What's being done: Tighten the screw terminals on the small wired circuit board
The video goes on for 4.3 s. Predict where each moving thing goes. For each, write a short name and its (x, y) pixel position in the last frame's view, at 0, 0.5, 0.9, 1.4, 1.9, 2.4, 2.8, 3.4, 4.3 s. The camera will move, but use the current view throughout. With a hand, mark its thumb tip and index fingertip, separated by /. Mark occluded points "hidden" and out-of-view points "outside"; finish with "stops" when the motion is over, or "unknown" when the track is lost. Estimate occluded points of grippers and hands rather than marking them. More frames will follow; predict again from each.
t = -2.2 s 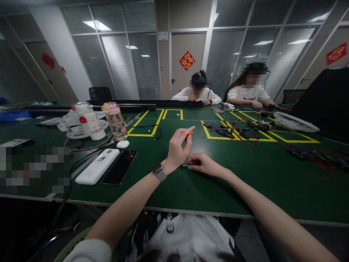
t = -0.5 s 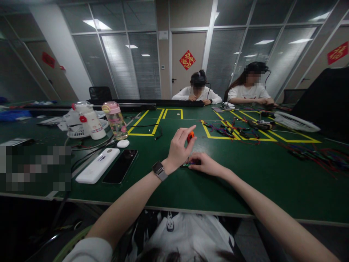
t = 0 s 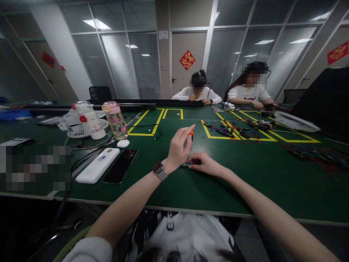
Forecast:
left hand: (191, 136)/(197, 127) (198, 139)/(196, 134) (195, 137)/(195, 133) (194, 137)/(196, 131) (193, 137)/(197, 132) (191, 136)/(196, 130) (194, 136)/(196, 133) (195, 136)/(196, 131) (196, 138)/(195, 132)

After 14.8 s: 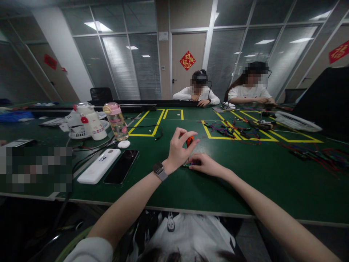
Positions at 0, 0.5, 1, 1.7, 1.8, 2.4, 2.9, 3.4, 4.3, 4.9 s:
left hand: (197, 139)/(197, 134) (196, 139)/(196, 133) (193, 138)/(197, 133) (192, 136)/(195, 129) (195, 137)/(195, 131) (192, 138)/(196, 131) (190, 137)/(195, 129) (188, 136)/(194, 129) (189, 136)/(195, 132) (191, 137)/(195, 128)

